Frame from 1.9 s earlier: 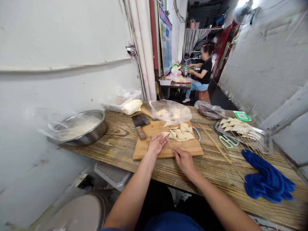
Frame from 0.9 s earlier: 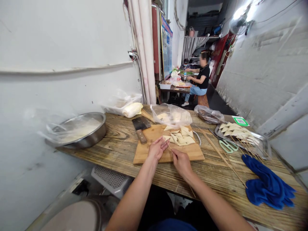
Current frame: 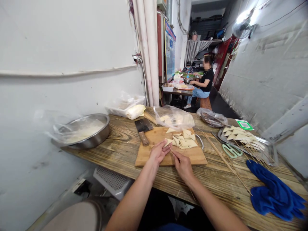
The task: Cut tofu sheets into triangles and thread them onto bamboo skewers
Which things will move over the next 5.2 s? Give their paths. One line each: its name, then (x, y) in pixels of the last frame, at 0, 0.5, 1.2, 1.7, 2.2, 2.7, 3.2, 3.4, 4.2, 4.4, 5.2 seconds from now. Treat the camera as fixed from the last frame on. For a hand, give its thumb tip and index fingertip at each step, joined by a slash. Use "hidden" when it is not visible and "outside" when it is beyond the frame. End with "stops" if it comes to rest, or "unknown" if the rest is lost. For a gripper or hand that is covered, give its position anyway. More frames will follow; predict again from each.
bamboo skewer: (176, 160) (175, 158) (175, 157) (176, 157) (187, 151) (186, 150) (174, 157) stops
tofu sheet triangle: (168, 142) (168, 142) (170, 143) (170, 142) (180, 143) (179, 145) (170, 150) stops
tofu sheet triangle: hidden hidden hidden hidden hidden (172, 138) (161, 136) stops
left hand: (167, 141)/(166, 141) (165, 140)/(165, 140) (169, 142)/(169, 142) (167, 141)/(167, 140) (174, 135)/(173, 139) (171, 138)/(170, 138) (159, 136)/(160, 134) stops
right hand: (174, 156)/(169, 151) (174, 156)/(170, 156) (174, 153)/(170, 152) (176, 156)/(172, 158) (189, 150)/(185, 148) (187, 150)/(182, 149) (177, 160)/(172, 159) stops

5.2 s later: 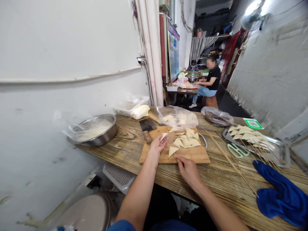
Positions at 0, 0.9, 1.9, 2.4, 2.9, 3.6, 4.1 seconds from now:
bamboo skewer: (176, 156) (176, 156) (175, 154) (174, 153) (189, 149) (185, 149) (191, 151)
tofu sheet triangle: (172, 150) (173, 150) (172, 148) (172, 146) (185, 144) (183, 143) (188, 146)
tofu sheet triangle: (164, 136) (167, 136) (169, 137) (170, 139) (179, 142) (179, 136) (183, 141)
left hand: (163, 134)/(163, 134) (166, 135)/(166, 134) (167, 136)/(167, 135) (169, 138)/(169, 137) (173, 138)/(173, 139) (178, 144)/(178, 142) (172, 135)/(173, 135)
right hand: (179, 160)/(174, 158) (179, 159)/(175, 158) (177, 158)/(175, 160) (176, 157)/(174, 157) (190, 152)/(187, 150) (189, 153)/(185, 151) (194, 157)/(191, 153)

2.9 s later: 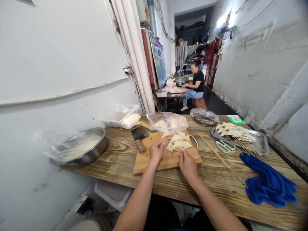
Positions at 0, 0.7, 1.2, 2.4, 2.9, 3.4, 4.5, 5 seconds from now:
bamboo skewer: (181, 152) (177, 152) (183, 153) (176, 158) stops
tofu sheet triangle: (177, 148) (174, 147) (179, 149) (172, 155) stops
left hand: (165, 143)/(164, 144) (170, 149)/(170, 146) (163, 141)/(165, 140) (160, 141)/(161, 140) (161, 141)/(162, 140) (162, 141)/(163, 141) stops
right hand: (181, 154)/(179, 153) (181, 156)/(177, 154) (186, 159)/(183, 155) (181, 164)/(176, 159) (181, 164)/(176, 160) (181, 164)/(177, 160) (179, 162)/(175, 160) (179, 162)/(175, 159)

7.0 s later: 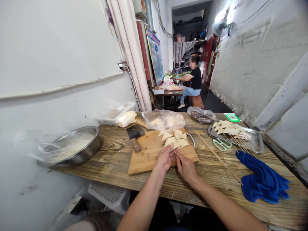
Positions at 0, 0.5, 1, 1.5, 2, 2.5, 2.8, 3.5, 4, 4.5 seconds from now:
bamboo skewer: (176, 150) (175, 151) (174, 154) (174, 154) (172, 155) (172, 155) (172, 155) (196, 140) (235, 133) hidden
tofu sheet triangle: (175, 146) (174, 147) (171, 150) (171, 150) (170, 151) (169, 152) (170, 151) (193, 135) (231, 130) hidden
tofu sheet triangle: (170, 141) (171, 141) (169, 143) (167, 144) (167, 146) (166, 146) (167, 146) (190, 130) (226, 127) hidden
tofu sheet triangle: (166, 136) (167, 135) (164, 138) (164, 139) (164, 140) (163, 141) (165, 141) (186, 126) (221, 124) hidden
bamboo skewer: (218, 158) (218, 158) (218, 158) (218, 158) (218, 158) (218, 158) (218, 158) (218, 158) (218, 158) (217, 151)
left hand: (173, 146)/(172, 145) (171, 143)/(172, 143) (168, 142)/(169, 141) (163, 139)/(166, 139) (163, 140)/(164, 139) (162, 139)/(163, 138) (163, 139)/(164, 139) (154, 142)/(154, 140) (156, 144)/(156, 141) (173, 150)/(173, 142)
right hand: (178, 158)/(174, 154) (179, 157)/(174, 152) (177, 160)/(172, 156) (177, 160)/(172, 156) (176, 161)/(171, 157) (176, 161)/(171, 158) (176, 162)/(171, 158) (200, 144)/(197, 146) (240, 133)/(241, 136) (220, 155)/(218, 157)

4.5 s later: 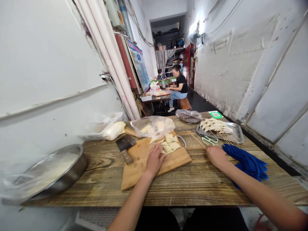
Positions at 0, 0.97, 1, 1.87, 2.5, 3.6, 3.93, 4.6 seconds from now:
bamboo skewer: (205, 148) (178, 147) (177, 147) (167, 157) (168, 157) (162, 158) stops
tofu sheet triangle: (163, 148) (150, 143) (149, 143) (145, 145) (149, 142) stops
left hand: (165, 155)/(165, 147) (151, 144)/(150, 142) (151, 145)/(149, 142) (141, 144)/(148, 142) (149, 145)/(148, 144) stops
right hand: (210, 151)/(208, 153) (176, 147)/(172, 144) (176, 148)/(172, 145) (173, 156)/(169, 154) (173, 157)/(168, 154) (166, 161)/(162, 158) stops

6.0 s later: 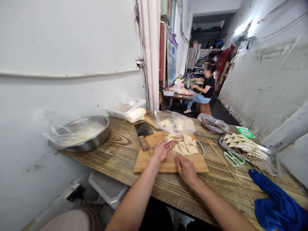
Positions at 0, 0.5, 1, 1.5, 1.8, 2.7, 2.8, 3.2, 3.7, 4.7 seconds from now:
bamboo skewer: (177, 157) (178, 158) (177, 157) (176, 157) (176, 157) (187, 153) (188, 153) (192, 151) (194, 153) (182, 158)
tofu sheet triangle: (169, 139) (170, 140) (170, 141) (169, 141) (170, 141) (183, 147) (183, 147) (186, 151) (188, 152) (177, 155)
tofu sheet triangle: hidden hidden hidden hidden hidden hidden hidden (177, 148) (181, 152) (165, 139)
left hand: (168, 139)/(168, 139) (168, 139)/(168, 139) (169, 140)/(169, 140) (167, 139)/(168, 138) (167, 139)/(169, 139) (181, 144)/(183, 148) (179, 143)/(181, 146) (182, 151)/(176, 149) (185, 156)/(185, 151) (165, 139)/(165, 139)
right hand: (179, 160)/(173, 156) (178, 159)/(175, 156) (178, 159)/(175, 156) (178, 159)/(175, 156) (178, 159)/(175, 156) (186, 153)/(183, 153) (188, 152)/(185, 153) (193, 152)/(190, 147) (196, 150)/(191, 147) (184, 160)/(180, 158)

